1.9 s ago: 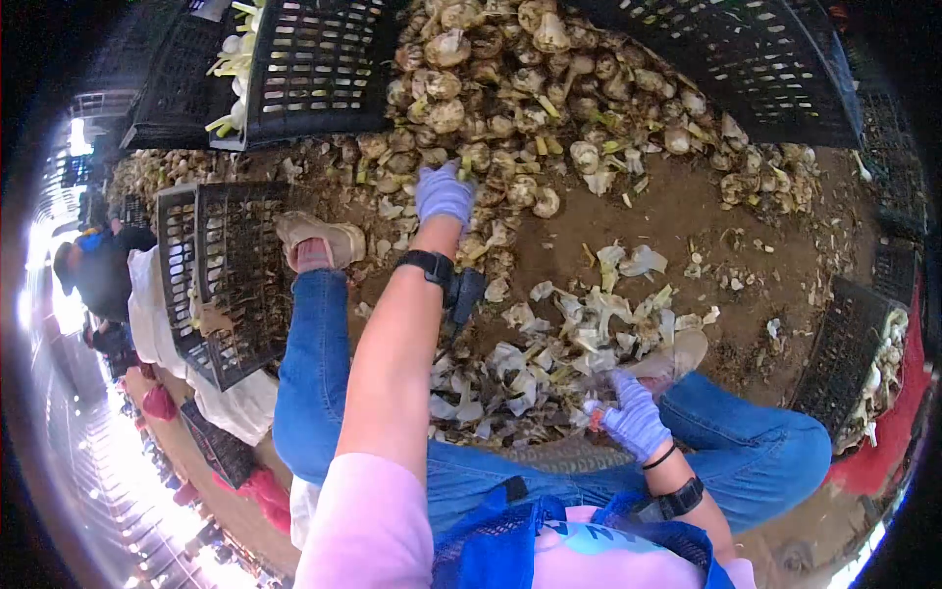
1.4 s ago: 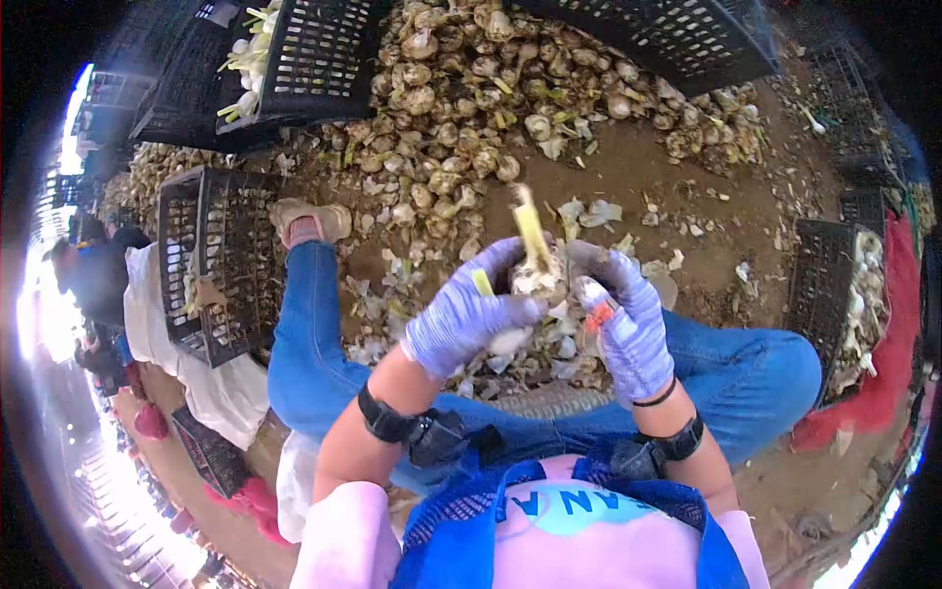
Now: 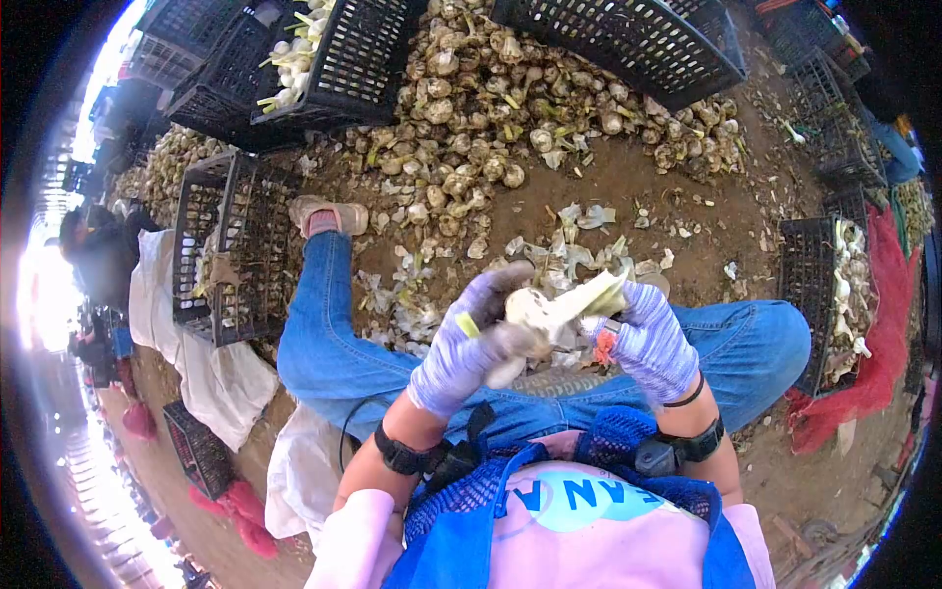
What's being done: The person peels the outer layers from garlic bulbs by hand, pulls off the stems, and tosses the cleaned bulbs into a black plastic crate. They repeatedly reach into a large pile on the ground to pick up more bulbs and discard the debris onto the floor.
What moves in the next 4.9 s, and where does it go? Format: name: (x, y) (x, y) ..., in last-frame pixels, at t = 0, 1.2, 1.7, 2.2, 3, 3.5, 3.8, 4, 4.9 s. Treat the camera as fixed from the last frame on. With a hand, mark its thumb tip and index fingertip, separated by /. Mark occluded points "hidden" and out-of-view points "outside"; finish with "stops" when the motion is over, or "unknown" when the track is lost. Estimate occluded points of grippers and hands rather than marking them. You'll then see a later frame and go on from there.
small white peeled garlic bulb: (505, 371) hidden hidden hidden (502, 343) (512, 351) hidden hidden hidden
garlic bulb with long green stem: (530, 311) (544, 291) (556, 315) (553, 322) (532, 289) (535, 279) (536, 287) stops
left hand: (515, 323)/(533, 281) (530, 314)/(522, 278) (537, 339)/(546, 316) (537, 348)/(541, 329) (489, 287)/(507, 277) (530, 311)/(504, 291) (542, 331)/(525, 310) (546, 340)/(533, 317) (546, 336)/(531, 316)
right hand: (583, 326)/(567, 307) (608, 298)/(607, 258) (592, 293)/(597, 287) (594, 318)/(590, 306) (557, 321)/(559, 277) (560, 320)/(573, 284) (570, 331)/(578, 292) (573, 326)/(580, 294) (572, 312)/(576, 294)

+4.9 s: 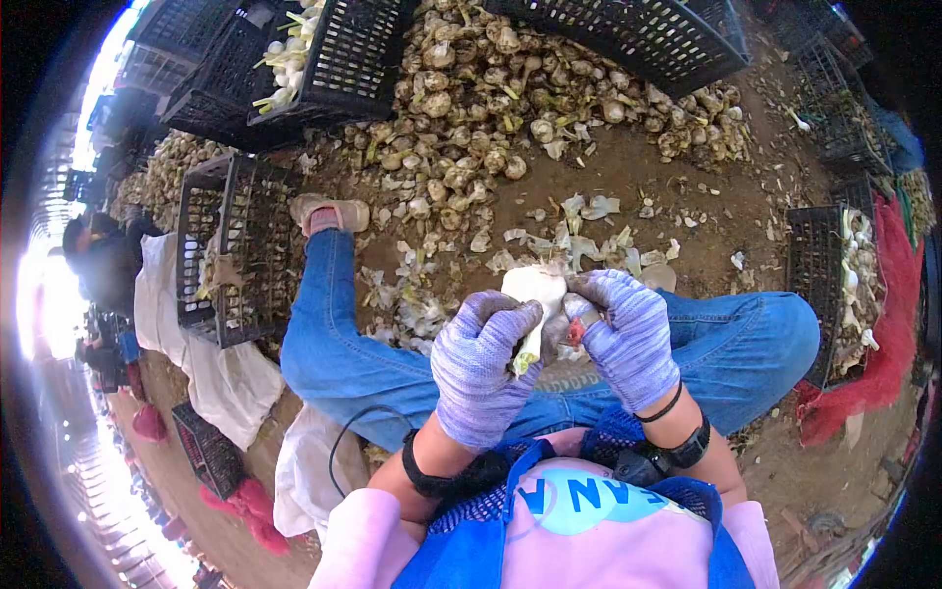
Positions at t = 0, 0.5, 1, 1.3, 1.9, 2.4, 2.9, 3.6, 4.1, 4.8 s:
small white peeled garlic bulb: hidden (502, 354) (485, 341) (489, 342) (271, 119) (381, 164) (497, 224) (508, 282) (522, 359) (525, 361)
garlic bulb with long green stem: (534, 290) (545, 300) (516, 292) (525, 302) (265, 64) hidden hidden hidden hidden hidden
round garlic bulb with brown skin: hidden hidden hidden hidden hidden (419, 181) (510, 179) (549, 285) stops
left hand: (547, 334)/(530, 314) (518, 323)/(501, 297) (479, 289)/(484, 274) (488, 291)/(501, 288) (246, 99)/(259, 92) (422, 179)/(415, 165) (522, 199)/(505, 168) (572, 337)/(539, 249) (553, 315)/(542, 247) (548, 315)/(544, 250)
right hand: (574, 308)/(578, 289) (588, 305)/(579, 262) (591, 289)/(589, 246) (559, 312)/(549, 265) (547, 319)/(549, 303) (562, 299)/(560, 285) (578, 233)/(574, 211) (588, 292)/(578, 260) (594, 297)/(579, 271) (584, 311)/(584, 284)

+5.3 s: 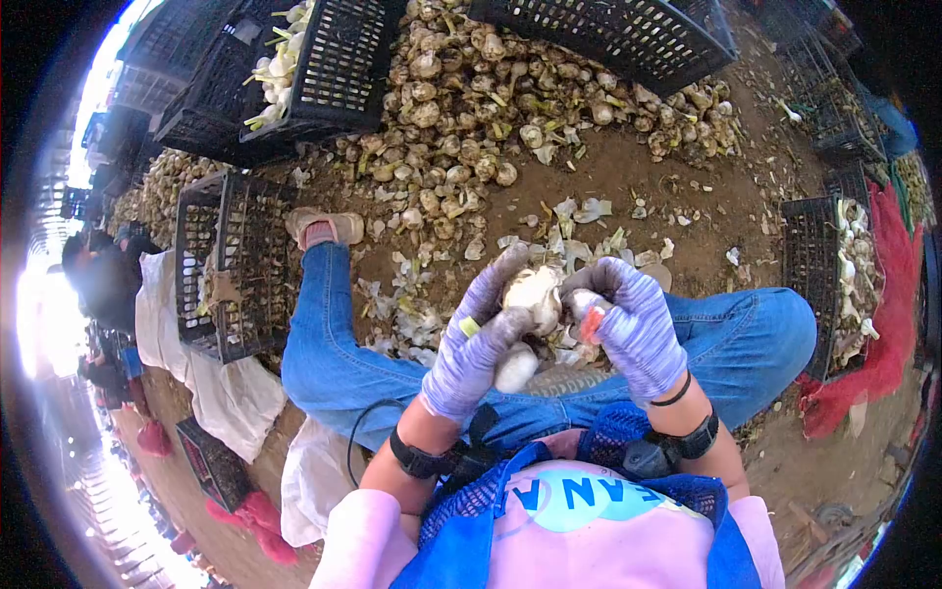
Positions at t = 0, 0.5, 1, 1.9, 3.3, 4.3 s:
small white peeled garlic bulb: (515, 370) (513, 368) (511, 367) hidden (503, 376) (499, 383)
round garlic bulb with brown skin: (533, 299) (541, 312) (540, 306) (539, 312) (531, 313) (538, 322)
right hand: (580, 304)/(573, 288) (569, 308)/(572, 301) (572, 322)/(569, 296) (570, 326)/(574, 297) (600, 286)/(593, 277) (576, 326)/(569, 305)

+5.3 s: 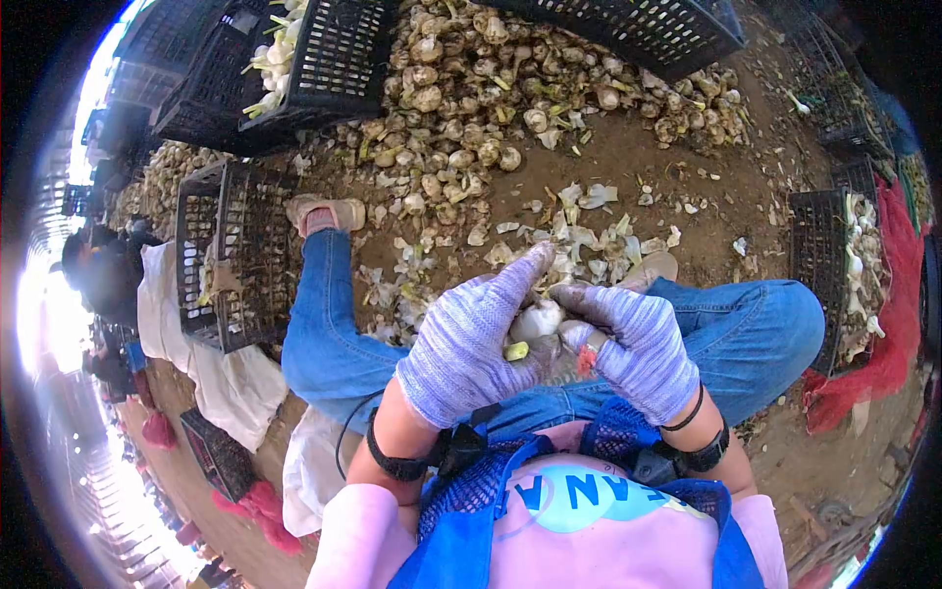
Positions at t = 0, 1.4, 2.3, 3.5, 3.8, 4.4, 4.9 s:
small white peeled garlic bulb: hidden (506, 374) (508, 374) (519, 334) (522, 335) (556, 156) hidden
round garlic bulb with brown skin: (537, 321) (543, 329) (545, 306) (538, 273) (545, 279) (570, 112) hidden
left hand: (543, 347)/(539, 253) (514, 325)/(517, 265) (542, 329)/(540, 282) (510, 249)/(545, 251) (510, 250)/(561, 269) (540, 78)/(569, 100) (490, 72)/(483, 67)
right hand: (572, 336)/(561, 295) (578, 315)/(568, 301) (580, 320)/(571, 275) (564, 302)/(565, 268) (585, 281)/(578, 259) (611, 244)/(608, 237) (590, 260)/(587, 245)

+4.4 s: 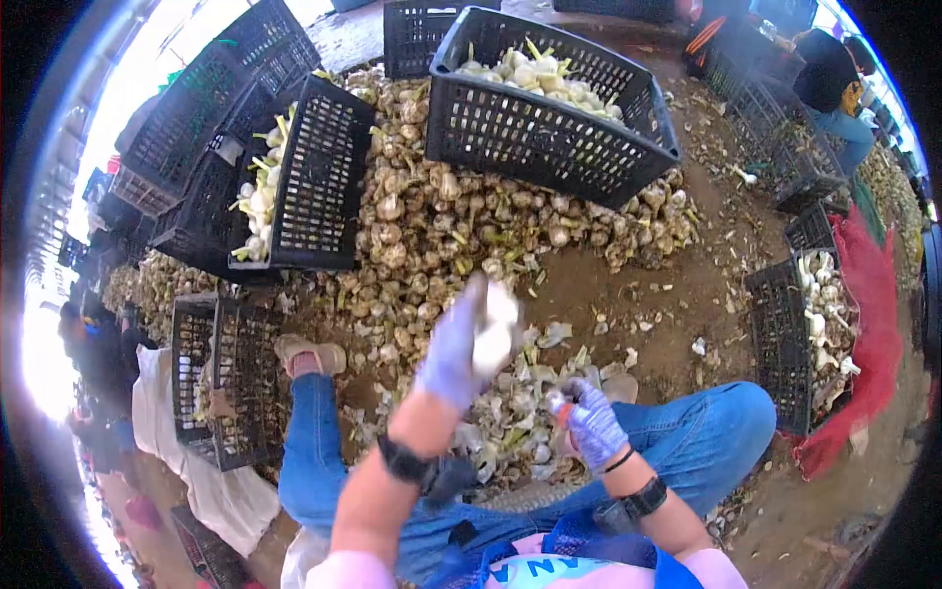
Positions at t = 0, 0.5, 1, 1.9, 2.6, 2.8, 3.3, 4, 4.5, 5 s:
large garlic bulb with yellowish stem: hidden hidden (442, 294) (497, 476) (491, 477) (494, 482) (496, 452) (468, 470) (482, 446) (494, 454)
left hand: (472, 281)/(501, 292) (442, 243)/(437, 235) (453, 313)/(446, 286) (503, 515)/(487, 442) (488, 513)/(489, 442) (492, 521)/(491, 446) (466, 450)/(500, 428) (478, 493)/(471, 427) (461, 447)/(472, 417) (460, 462)/(472, 424)
right hand: (552, 402)/(551, 393) (540, 410)/(538, 395) (541, 399)/(539, 385) (522, 465)/(517, 447) (528, 467)/(519, 441) (523, 472)/(516, 455) (531, 463)/(534, 427) (556, 431)/(548, 394) (533, 456)/(551, 403) (530, 460)/(536, 432)

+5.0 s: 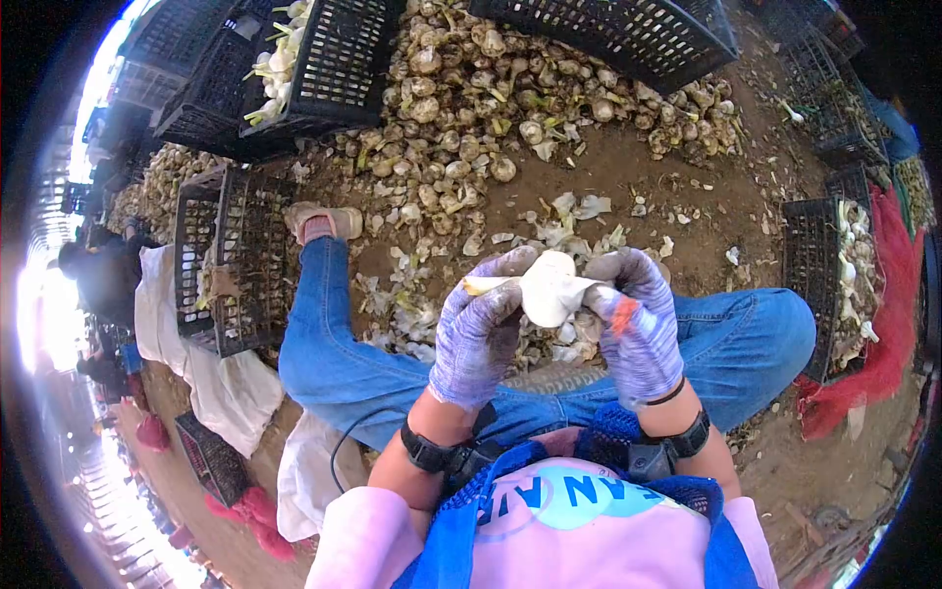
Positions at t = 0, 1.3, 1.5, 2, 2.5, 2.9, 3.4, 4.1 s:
large garlic bulb with yellowish stem: (549, 289) (525, 339) (518, 319) (501, 276) (524, 281) (484, 238) (522, 251) outside
left hand: (509, 290)/(522, 253) (515, 308)/(540, 272) (489, 282)/(527, 263) (453, 270)/(485, 236) (484, 270)/(493, 244) (446, 240)/(470, 226) (492, 243)/(498, 239) (269, 39)/(276, 35)
right hand: (591, 300)/(600, 267) (573, 356)/(568, 317) (568, 365)/(563, 336) (564, 331)/(559, 275) (544, 326)/(531, 308) (536, 306)/(536, 275) (551, 287)/(550, 260) (563, 294)/(560, 274)

